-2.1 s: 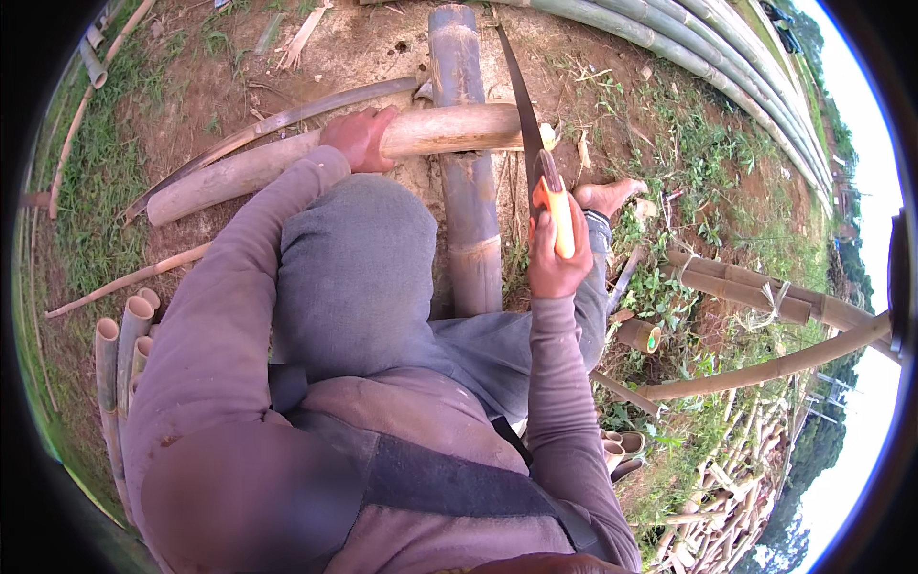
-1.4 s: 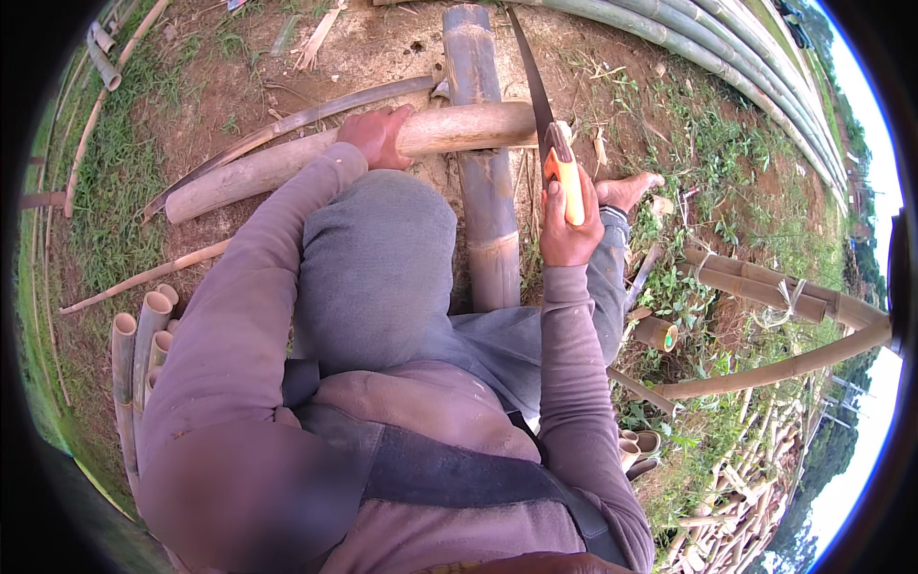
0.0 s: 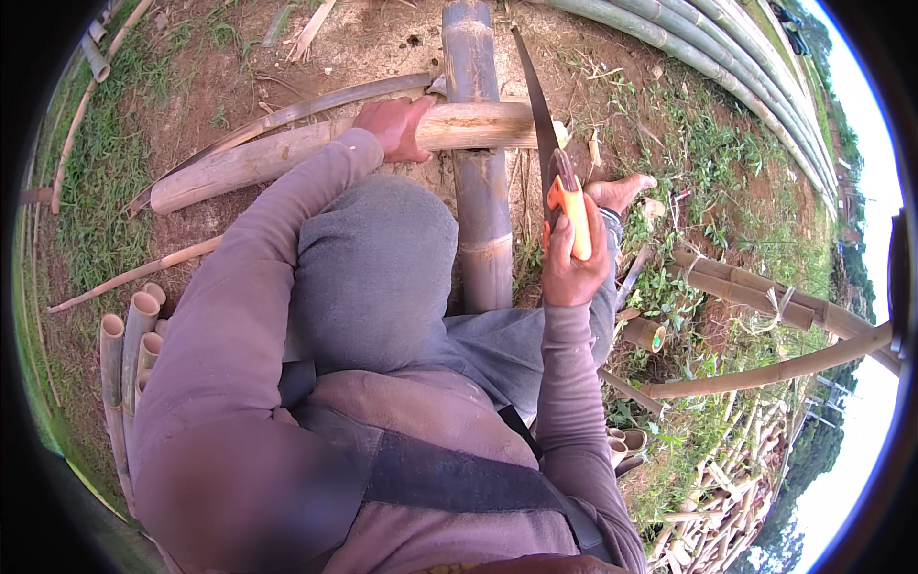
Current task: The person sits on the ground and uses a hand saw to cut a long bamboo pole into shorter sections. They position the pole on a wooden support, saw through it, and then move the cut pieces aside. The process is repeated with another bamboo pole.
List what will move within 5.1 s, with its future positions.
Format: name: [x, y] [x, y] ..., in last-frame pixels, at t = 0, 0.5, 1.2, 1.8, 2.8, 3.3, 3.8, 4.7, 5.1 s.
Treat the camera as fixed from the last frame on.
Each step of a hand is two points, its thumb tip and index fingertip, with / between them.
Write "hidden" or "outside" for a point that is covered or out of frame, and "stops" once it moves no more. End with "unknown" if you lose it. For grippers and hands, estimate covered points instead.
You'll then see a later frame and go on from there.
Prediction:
hand saw with orange handle: [549, 151] [552, 117] [556, 196] [560, 241] [550, 159] [544, 142] [550, 140] [555, 122] [561, 246]
right hand: [567, 222]/[590, 199] [562, 184]/[584, 165] [562, 276]/[586, 254] [567, 323]/[591, 294] [555, 229]/[579, 206] [537, 224]/[571, 201] [543, 221]/[575, 198] [563, 192]/[577, 189] [569, 329]/[581, 317]

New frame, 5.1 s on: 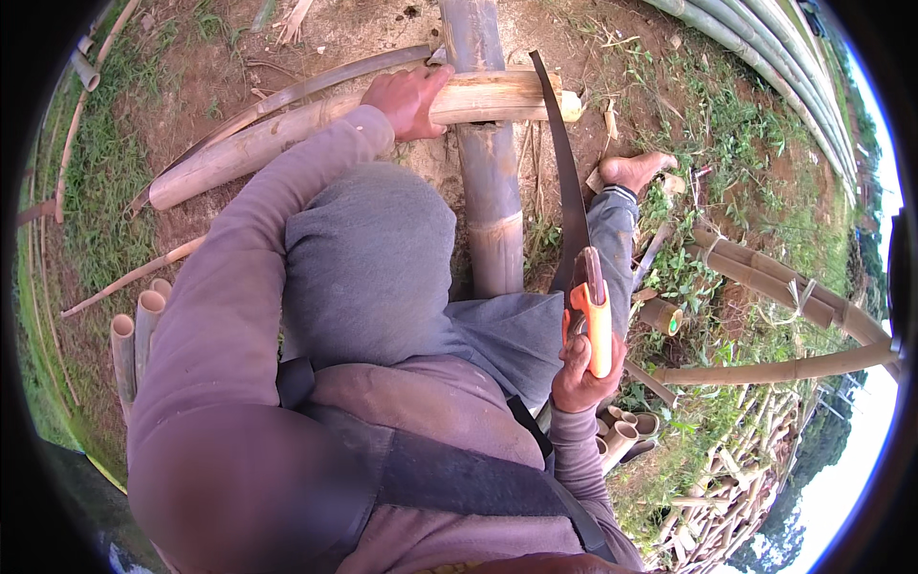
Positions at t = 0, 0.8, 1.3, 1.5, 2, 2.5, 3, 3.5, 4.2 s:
hand saw with orange handle: [575, 230] [565, 98] [566, 118] [569, 164] [563, 111] [561, 94] [562, 110] [558, 155] [556, 87]
right hand: [582, 320]/[595, 306] [572, 166]/[588, 163] [568, 192]/[584, 190] [575, 243]/[589, 238] [570, 172]/[588, 172] [568, 152]/[582, 154] [562, 180]/[578, 180] [561, 221]/[577, 220] [555, 137]/[574, 139]

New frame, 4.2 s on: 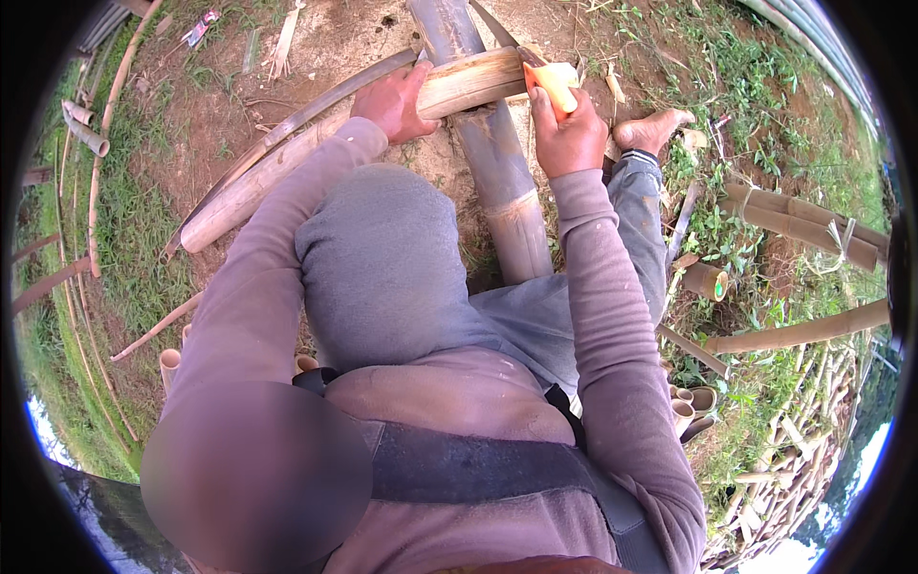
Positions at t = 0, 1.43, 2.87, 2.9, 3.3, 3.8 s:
hand saw with orange handle: [522, 57] [539, 82] [575, 229] [570, 212] [558, 180] [535, 134]
peeled tan bamboo section: [341, 129] [347, 121] [342, 130] [343, 131] [342, 120] [349, 107]
right hand: [535, 107]/[557, 105] [557, 131]/[576, 110] [584, 292]/[608, 260] [579, 277]/[604, 246] [578, 259]/[601, 228] [552, 209]/[579, 178]

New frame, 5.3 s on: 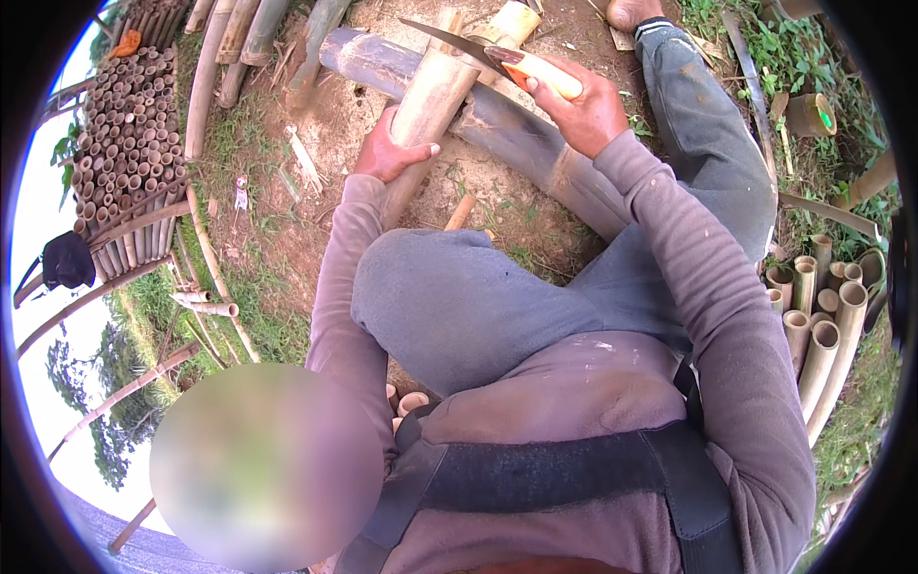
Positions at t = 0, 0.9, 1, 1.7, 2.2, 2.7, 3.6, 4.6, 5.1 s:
hand saw with orange handle: [491, 57] [504, 111] [506, 96] [529, 107] [545, 115] stops
peeled tan bamboo section: [409, 151] [402, 154] [403, 152] [382, 200] [436, 203] [350, 143] [814, 241] [817, 409] [849, 311]
left hand: [436, 150]/[406, 109] [437, 154]/[398, 116] [439, 154]/[402, 115] [366, 187]/[325, 159] [367, 271]/[387, 249] [246, 208]/[259, 167] [391, 181]/[378, 129] [355, 196]/[342, 167] [209, 229]/[198, 201]
right hand: [540, 91]/[546, 64] [561, 183]/[565, 131] [554, 157]/[559, 115] [453, 99]/[465, 84] [596, 55]/[600, 59] [414, 190]/[347, 104] [811, 358]/[871, 324] [814, 395]/[845, 379] unknown

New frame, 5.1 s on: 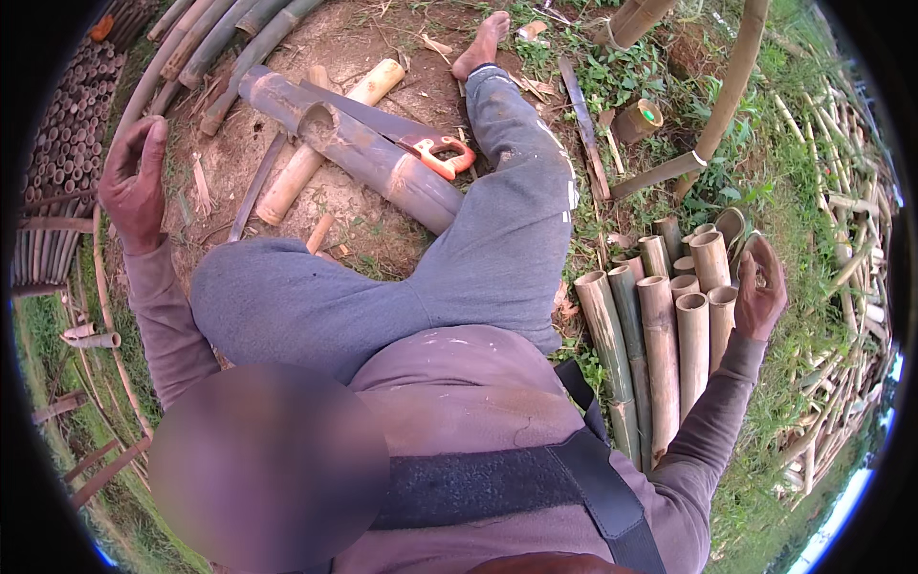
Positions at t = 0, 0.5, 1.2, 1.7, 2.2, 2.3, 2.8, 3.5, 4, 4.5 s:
long green bamboo pole with muddy end: [273, 36] [273, 36] [273, 36] [273, 36] [273, 36] [273, 36] [273, 36] [273, 36] outside outside

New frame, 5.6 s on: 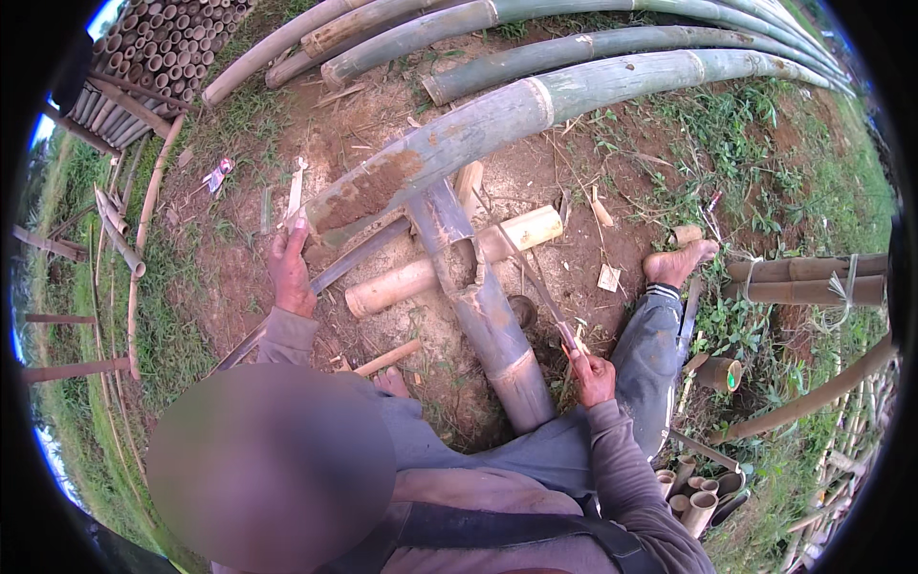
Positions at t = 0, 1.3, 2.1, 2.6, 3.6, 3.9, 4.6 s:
hand saw with orange handle: [549, 304] [514, 192] [496, 161] [517, 172] [588, 298] stops
long green bamboo pole with muddy end: [602, 82] [551, 88] [544, 85] [544, 85] [615, 65] [641, 115] [573, 202]
left hand: [296, 219]/[303, 222] [266, 228]/[321, 209] [255, 241]/[321, 208] [307, 225]/[297, 199] [360, 189]/[352, 145] [373, 272]/[367, 205] [349, 333]/[351, 255]
right hand: [574, 353]/[573, 369] [500, 283]/[512, 272] [489, 259]/[503, 253] [505, 279]/[520, 276] [540, 339]/[550, 342] [566, 281]/[575, 281] [671, 144]/[654, 135]

